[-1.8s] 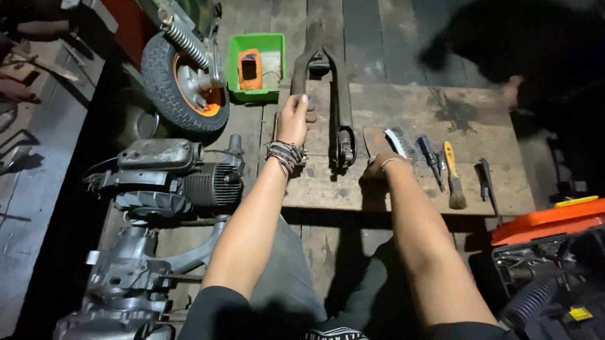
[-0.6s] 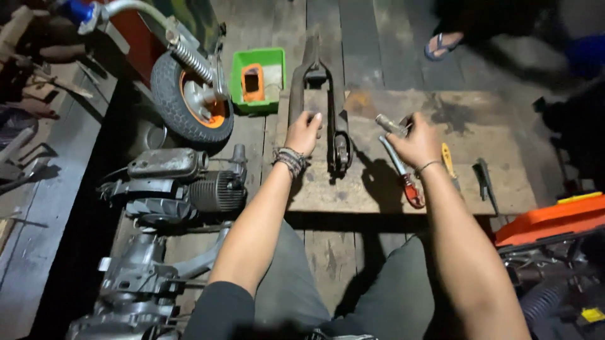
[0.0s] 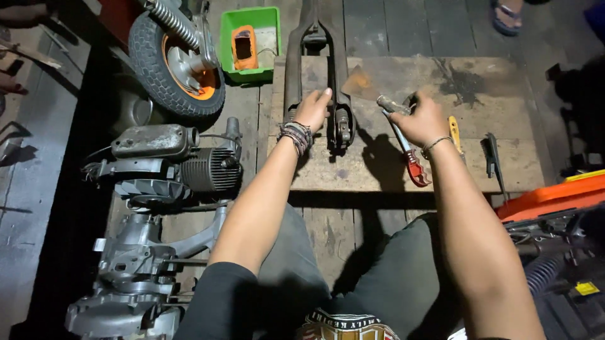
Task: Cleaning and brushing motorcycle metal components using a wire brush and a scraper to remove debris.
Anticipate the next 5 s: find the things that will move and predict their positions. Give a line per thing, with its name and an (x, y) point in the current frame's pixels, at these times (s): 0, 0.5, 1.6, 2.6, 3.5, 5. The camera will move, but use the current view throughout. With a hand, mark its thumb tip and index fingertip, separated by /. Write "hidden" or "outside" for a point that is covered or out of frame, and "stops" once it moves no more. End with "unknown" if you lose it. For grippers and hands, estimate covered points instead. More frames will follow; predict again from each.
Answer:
rusty metal scraper: (379, 98) (381, 101) (388, 107) (383, 105) (383, 102) (390, 106)
left hand: (333, 90)/(326, 95) (320, 84)/(324, 89) (328, 86)/(328, 89) (326, 87)/(323, 88) (328, 86)/(326, 85) (334, 91)/(335, 94)
right hand: (395, 118)/(409, 108) (395, 117)/(410, 110) (395, 128)/(413, 125) (386, 121)/(405, 114) (389, 118)/(407, 112) (395, 124)/(414, 119)

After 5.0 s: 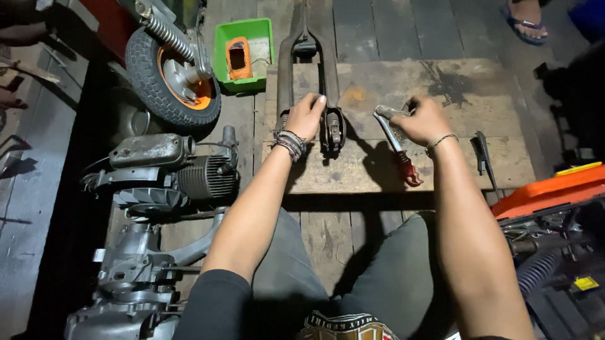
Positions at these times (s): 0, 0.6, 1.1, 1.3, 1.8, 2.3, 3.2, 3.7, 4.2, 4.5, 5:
rusty metal scraper: (377, 109) (377, 107) (375, 107) (376, 106) (373, 103) (326, 113) (320, 117) (319, 114) (319, 114) (320, 106) (319, 117)
left hand: (323, 96)/(324, 99) (323, 96)/(324, 99) (326, 97)/(326, 99) (326, 97)/(325, 96) (267, 95)/(268, 97) (271, 131)/(274, 126) (271, 126)/(250, 104) (276, 126)/(273, 118) (274, 123)/(252, 104) (282, 129)/(275, 121) (279, 125)/(272, 118)
right hand: (383, 126)/(402, 120) (384, 129)/(404, 122) (384, 126)/(402, 116) (382, 126)/(399, 115) (389, 118)/(402, 108) (347, 129)/(359, 115) (343, 137)/(353, 120) (341, 134)/(352, 117) (340, 134)/(352, 117) (342, 128)/(355, 110) (336, 136)/(349, 118)

